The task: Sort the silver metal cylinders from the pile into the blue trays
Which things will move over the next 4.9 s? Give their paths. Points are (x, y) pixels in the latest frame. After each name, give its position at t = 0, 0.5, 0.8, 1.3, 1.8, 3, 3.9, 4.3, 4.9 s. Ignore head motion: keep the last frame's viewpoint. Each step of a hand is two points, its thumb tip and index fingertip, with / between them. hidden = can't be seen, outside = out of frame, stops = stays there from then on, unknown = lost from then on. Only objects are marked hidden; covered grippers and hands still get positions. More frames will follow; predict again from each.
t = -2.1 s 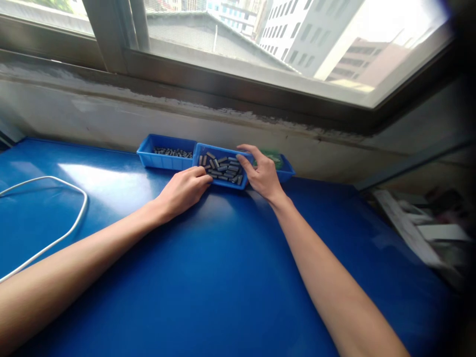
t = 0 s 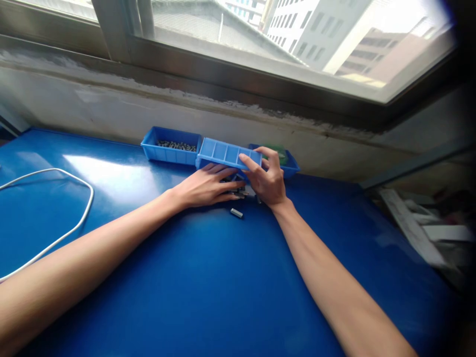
blue plastic tray: (227, 159) (232, 149) (229, 150) stops
blue plastic tray: (172, 147) (172, 147) (172, 147) (172, 147) (172, 147) (168, 125) (141, 134) (150, 138) (173, 151)
pile of small dark screws: (177, 146) (177, 146) (177, 146) (177, 146) (177, 146) (167, 124) (154, 136) (160, 141) (181, 153)
left hand: (235, 198)/(243, 185) (226, 185)/(227, 178) (216, 180)/(215, 175) (217, 179)/(217, 175) (215, 176)/(210, 175) (171, 140)/(183, 155) (147, 128)/(167, 134) (164, 141)/(178, 145) (189, 172)/(187, 162)
right hand: (245, 169)/(239, 157) (250, 141)/(246, 137) (244, 138)/(246, 132) (242, 165)/(240, 155) (242, 184)/(246, 186) (189, 144)/(184, 146) (174, 197)/(179, 174) (186, 191)/(190, 181) (205, 193)/(206, 189)

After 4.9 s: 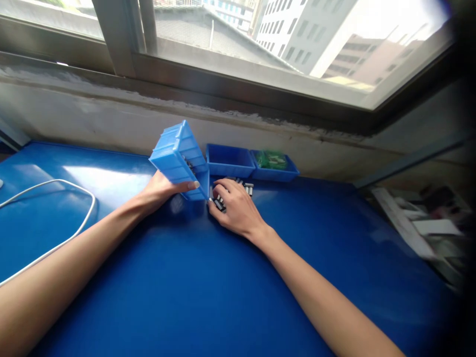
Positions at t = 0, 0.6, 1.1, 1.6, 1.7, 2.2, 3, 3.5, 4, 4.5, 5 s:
blue plastic tray: (180, 162) (209, 170) (222, 164) (224, 158) (236, 158) (197, 154) (172, 148) (177, 156) stops
blue plastic tray: (275, 166) (275, 166) (275, 166) (275, 166) (275, 166) (275, 166) (275, 166) (275, 166) (275, 166) (275, 166) (286, 183)
pile of small dark screws: (190, 166) (204, 184) (216, 199) stops
bunch of green plastic bags: (271, 160) (271, 160) (271, 160) (271, 160) (271, 160) (271, 160) (271, 160) (271, 160) (271, 160) (271, 160) (283, 177)
left hand: (196, 182)/(193, 172) (214, 200)/(209, 164) (225, 192)/(209, 150) (229, 185)/(209, 143) (238, 187)/(220, 142) (195, 151)/(209, 151) (196, 170)/(199, 182) (214, 192)/(206, 195) (215, 176)/(208, 157) (228, 176)/(228, 159) (250, 187)/(250, 169)
right hand: (211, 201)/(211, 197) (216, 203)/(214, 185) (231, 195)/(225, 185) (243, 189)/(233, 187) (244, 188)/(236, 189) (245, 183)/(236, 176) (194, 156)/(190, 155) (223, 168)/(215, 161) (262, 179)/(257, 168) (274, 181)/(278, 174) (287, 197)/(299, 192)

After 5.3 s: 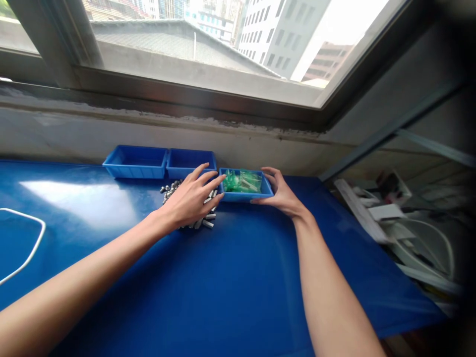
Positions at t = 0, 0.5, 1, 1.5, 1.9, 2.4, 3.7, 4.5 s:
blue plastic tray: (245, 185) (227, 168) (159, 162) (188, 164) (244, 164) (239, 166) stops
bunch of green plastic bags: (242, 181) (218, 165) (140, 178) (172, 196) (153, 206) (153, 206) (169, 202) (171, 196)
left hand: (222, 196)/(225, 176) (209, 185)/(201, 161) (152, 166)/(143, 135) (179, 183)/(183, 179) (212, 184)/(214, 187) (221, 184)/(218, 175) (192, 169)/(188, 175) (184, 227)/(184, 218)
right hand: (252, 203)/(261, 170) (232, 190)/(248, 138) (157, 190)/(130, 139) (186, 194)/(176, 148) (244, 172)/(256, 136) (246, 175)/(255, 157) (213, 181)/(210, 178) (218, 180)/(217, 177)

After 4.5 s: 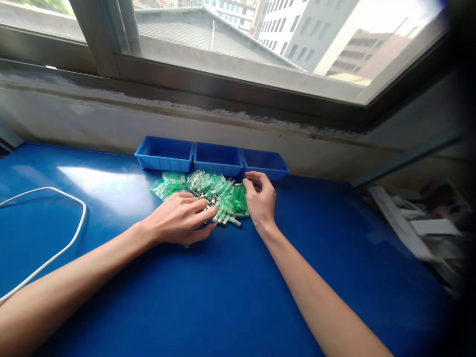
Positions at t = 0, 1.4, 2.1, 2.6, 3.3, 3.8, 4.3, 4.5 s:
small green bag of parts: hidden hidden hidden (240, 198) (257, 184) (259, 166) stops
small green bag of parts: hidden hidden hidden hidden hidden (243, 192) (248, 192) (249, 182)
left hand: (213, 223)/(213, 214) (205, 192)/(198, 201) (204, 193)/(194, 205) (209, 197)/(207, 197) (254, 186)/(247, 188) (244, 173)/(240, 175) (242, 190)/(249, 178) (247, 178)/(249, 168)
right hand: (246, 178)/(245, 174) (239, 176)/(245, 194) (242, 177)/(249, 196) (245, 191)/(245, 182) (262, 185)/(260, 185) (267, 173)/(269, 173) (256, 181)/(255, 178) (251, 181)/(250, 177)

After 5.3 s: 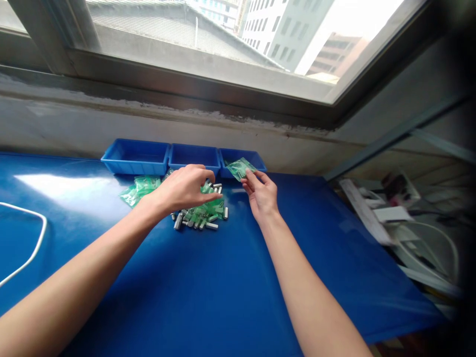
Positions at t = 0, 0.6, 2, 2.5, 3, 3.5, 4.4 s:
small green bag of parts: hidden (215, 203) (224, 198) (225, 172) (235, 161) stops
small green bag of parts: hidden hidden hidden (200, 210) (200, 210) (198, 208) (215, 180)
left hand: (221, 196)/(213, 186) (218, 208)/(215, 193) (218, 194)/(219, 185) (228, 176)/(221, 178) (224, 191)/(218, 184) (208, 218)/(212, 200) (222, 177)/(214, 177)
right hand: (245, 168)/(252, 171) (241, 171)/(241, 168) (224, 190)/(228, 183) (230, 184)/(231, 177) (240, 171)/(245, 166) (219, 208)/(232, 201) (225, 186)/(222, 181)

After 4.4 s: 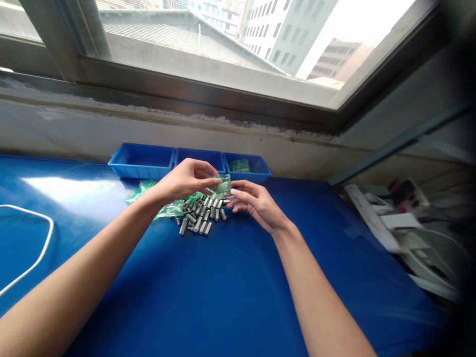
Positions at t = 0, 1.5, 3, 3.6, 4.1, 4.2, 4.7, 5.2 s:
bunch of green plastic bags: (158, 198) (158, 198) (154, 196) (171, 179) (204, 187) (204, 189) (205, 195) (209, 196)
small green bag of parts: hidden hidden hidden (195, 181) (228, 192) (227, 193) (230, 184) (237, 166)
left hand: (228, 182)/(220, 181) (181, 186)/(187, 182) (140, 214)/(150, 184) (163, 193)/(169, 185) (203, 188)/(189, 192) (203, 190)/(194, 191) (211, 190)/(205, 178) (213, 197)/(211, 188)
right hand: (231, 191)/(227, 186) (221, 185)/(217, 186) (157, 216)/(172, 180) (177, 191)/(185, 177) (212, 201)/(212, 189) (212, 201)/(217, 185) (234, 186)/(230, 181) (242, 179)/(247, 176)

